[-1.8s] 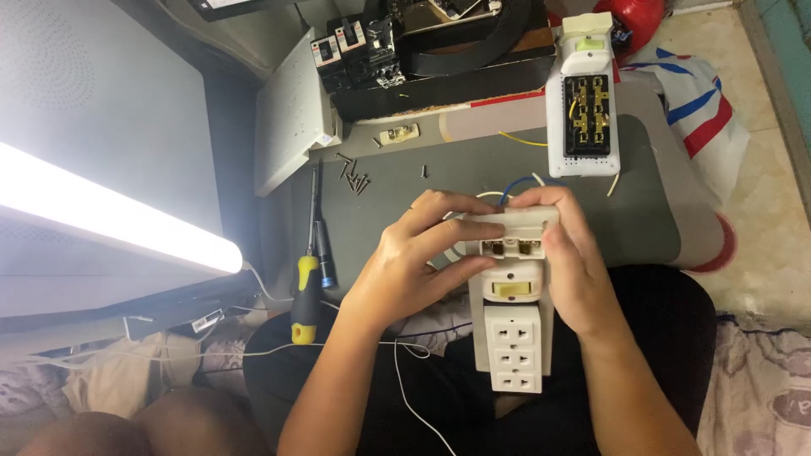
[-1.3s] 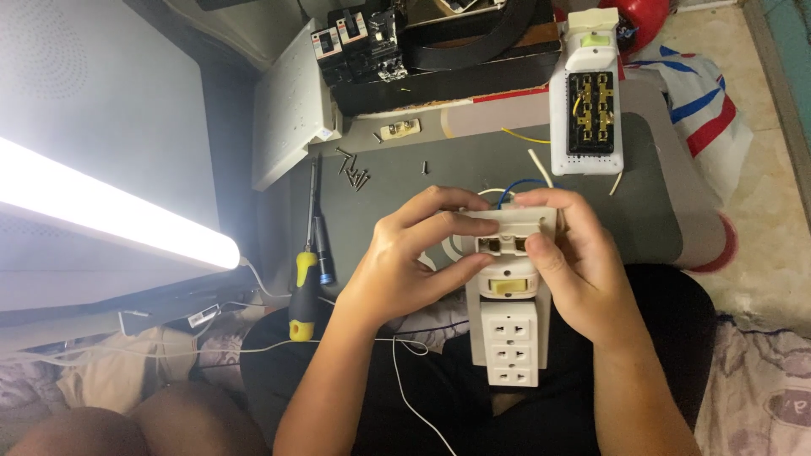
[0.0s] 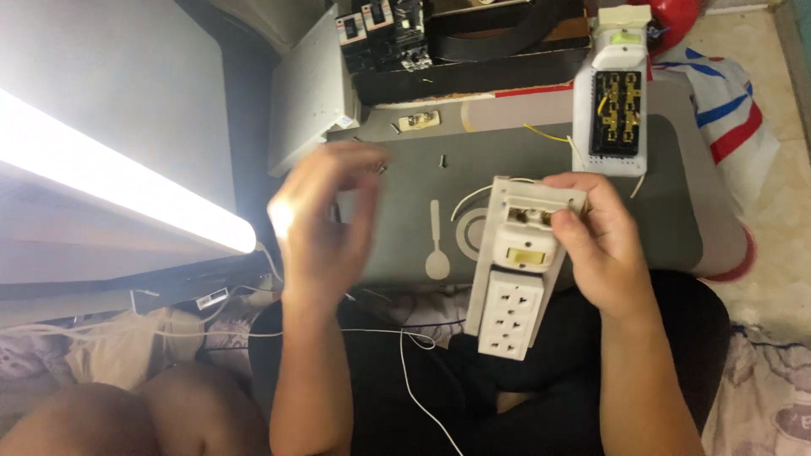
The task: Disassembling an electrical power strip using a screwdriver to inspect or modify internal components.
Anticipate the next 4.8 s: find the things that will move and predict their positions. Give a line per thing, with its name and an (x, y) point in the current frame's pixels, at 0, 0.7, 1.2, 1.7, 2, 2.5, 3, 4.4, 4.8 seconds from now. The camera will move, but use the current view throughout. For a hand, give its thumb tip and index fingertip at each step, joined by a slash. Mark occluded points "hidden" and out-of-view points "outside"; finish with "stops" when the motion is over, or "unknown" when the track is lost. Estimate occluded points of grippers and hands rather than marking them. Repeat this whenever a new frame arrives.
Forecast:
white power strip with switch and three sockets: (521, 266) (505, 267) stops
yellow and black screwdriver: (319, 257) (319, 257) (317, 263) (315, 270) (313, 276) (321, 267) (326, 260) stops
left hand: (364, 168)/(384, 167) (440, 184)/(434, 162) (330, 204)/(319, 197) (330, 215)/(312, 204) (292, 201)/(295, 201) (374, 213)/(372, 194) (435, 171)/(435, 160) (515, 211)/(505, 211) (513, 213)/(510, 203)
right hand: (556, 212)/(548, 189) (521, 198)/(513, 179) (523, 195)/(511, 178) (522, 192)/(511, 174) (527, 193)/(516, 174) (521, 197)/(513, 177) (522, 194)/(516, 174) (521, 211)/(516, 189) (521, 206)/(517, 186)

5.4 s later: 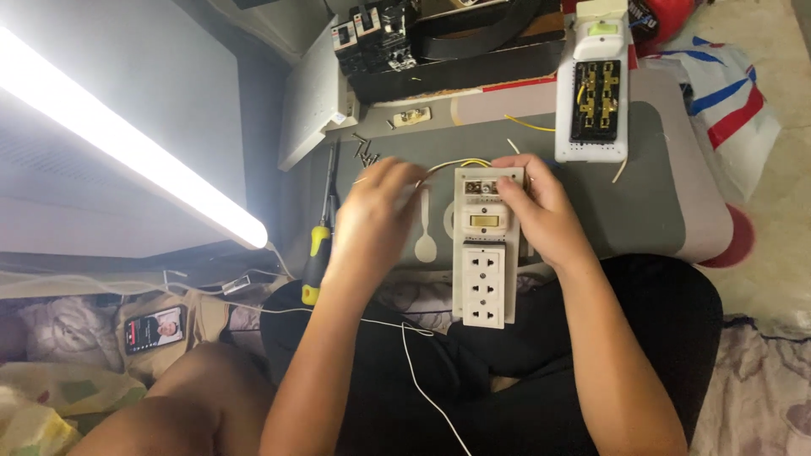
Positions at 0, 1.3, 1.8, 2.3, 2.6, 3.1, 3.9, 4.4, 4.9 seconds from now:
yellow and black screwdriver: (321, 239) (305, 267) (419, 245) (436, 239) (450, 240) (494, 229) (468, 242) (477, 240) (478, 243)
left hand: (419, 193)/(425, 179) (285, 298)/(287, 290) (402, 257)/(375, 257) (422, 252)/(405, 251) (438, 248)/(429, 249) (466, 257)/(496, 242) (449, 276)/(482, 244) (456, 268)/(467, 238) (488, 271)/(460, 234)

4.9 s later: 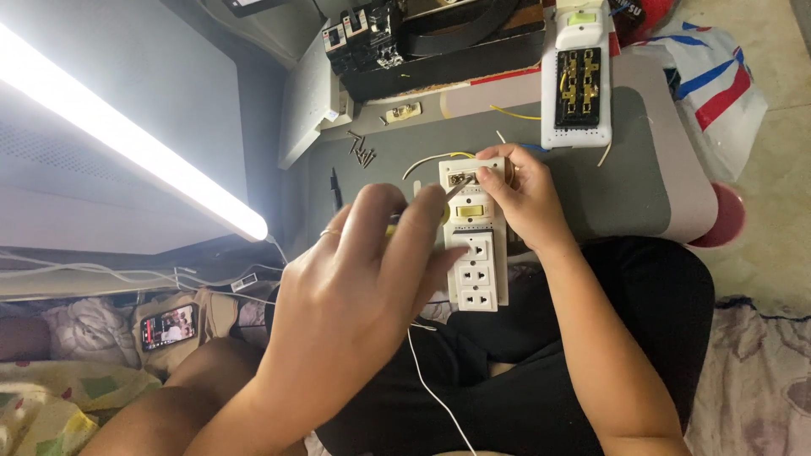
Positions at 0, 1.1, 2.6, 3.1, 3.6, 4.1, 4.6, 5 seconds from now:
yellow and black screwdriver: (438, 206) (451, 196) hidden hidden (401, 207) (410, 202) (420, 197) (427, 193)
left hand: (452, 235)/(427, 203) (413, 260)/(476, 195) (422, 231)/(472, 165) (409, 240)/(453, 169) (406, 237)/(476, 165) (415, 230)/(464, 167) (401, 173)/(416, 178) (407, 245)/(470, 178)

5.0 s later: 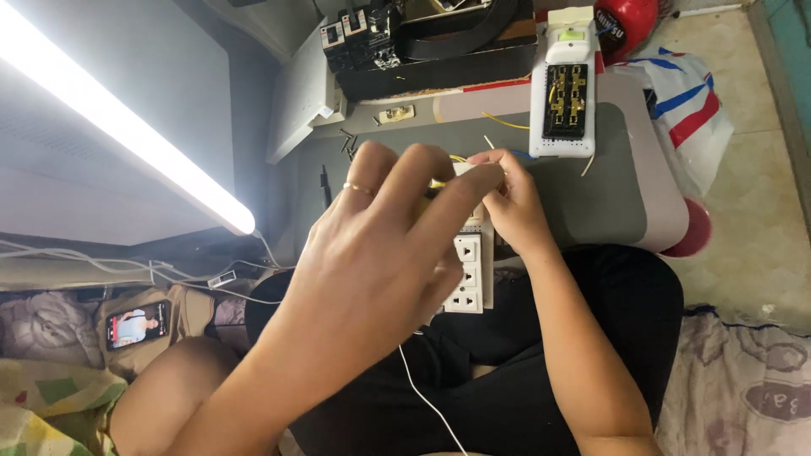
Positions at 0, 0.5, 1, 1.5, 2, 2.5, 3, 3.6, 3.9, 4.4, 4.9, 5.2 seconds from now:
yellow and black screwdriver: (436, 187) (435, 195) (435, 201) (435, 203) (425, 196) (431, 201) (352, 211) (292, 224) (307, 220) stops
small cream fuse cover: (397, 114) (397, 114) (397, 114) (397, 114) (397, 114) (397, 114) (397, 114) (397, 114) (397, 114) (397, 114) (410, 112) (420, 138)
left hand: (413, 238)/(481, 174) (396, 200)/(449, 172) (394, 214)/(475, 177) (401, 203)/(475, 183) (391, 190)/(471, 176) (388, 198)/(467, 189) (341, 208)/(330, 199) (302, 244)/(300, 243) (318, 246)/(315, 235) (353, 223)/(361, 213) (392, 115)/(398, 105) (429, 150)/(419, 134)
right hand: (480, 178)/(470, 169) (472, 172)/(472, 167) (473, 176)/(470, 166) (472, 172)/(471, 169) (479, 178)/(471, 166) (474, 172)/(472, 167) (472, 173)/(471, 168) (470, 171)/(467, 157) (470, 171)/(468, 154) (468, 171)/(465, 153) (474, 160)/(468, 146) (478, 158)/(469, 152)

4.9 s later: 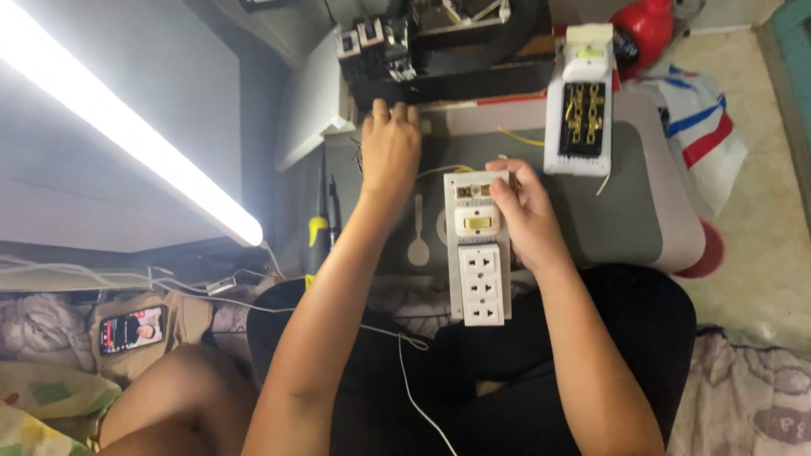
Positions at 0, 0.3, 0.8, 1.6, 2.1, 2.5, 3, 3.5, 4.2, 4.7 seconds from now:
small cream fuse cover: (422, 125) (436, 154) (443, 175) (427, 183) (429, 195) (428, 198) (427, 198) (429, 198) (429, 199) (418, 191)
left hand: (403, 127)/(410, 117) (444, 167)/(434, 152) (440, 181)/(446, 171) (407, 177)/(439, 182) (461, 199)/(460, 193) (460, 200)/(459, 195) (461, 200)/(458, 191) (462, 200)/(460, 190) (464, 200)/(462, 190) (448, 195)/(451, 184)
right hand: (491, 180)/(484, 165) (494, 178)/(484, 170) (492, 185)/(487, 191) (498, 190)/(497, 170) (496, 185)/(485, 177) stops

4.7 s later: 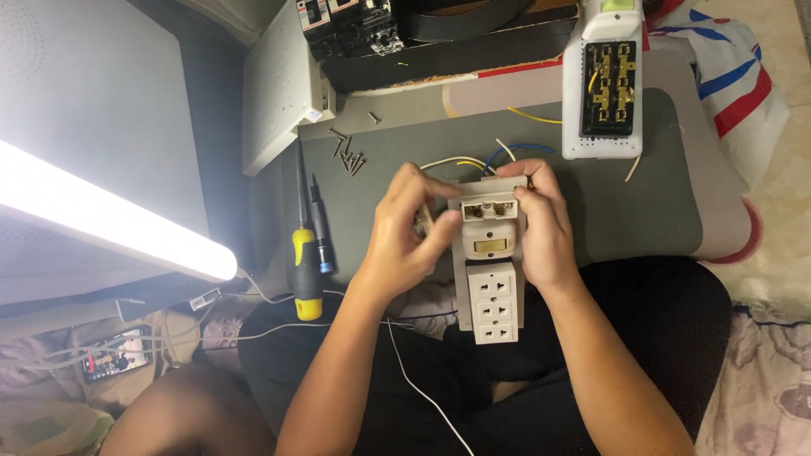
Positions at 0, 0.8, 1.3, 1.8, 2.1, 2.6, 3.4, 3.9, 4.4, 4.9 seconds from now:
small cream fuse cover: (424, 222) (431, 226) (432, 226) (420, 200) (460, 202) (492, 208) (494, 210) (489, 208) (481, 212) (486, 237)
left hand: (459, 211)/(459, 192) (471, 214)/(464, 204) (471, 214)/(464, 204) (435, 200)/(439, 184) (468, 210)/(455, 209) (497, 224)/(494, 218) (485, 214)/(484, 209) (480, 213)/(474, 204) (485, 221)/(460, 177) (490, 252)/(470, 181)
right hand: (516, 192)/(497, 175) (513, 191)/(497, 178) (513, 191)/(498, 177) (508, 193)/(492, 180) (506, 190)/(488, 180) (508, 194)/(489, 181) (517, 189)/(492, 177) (500, 196)/(492, 181) (493, 196)/(500, 185) (511, 231)/(515, 184)

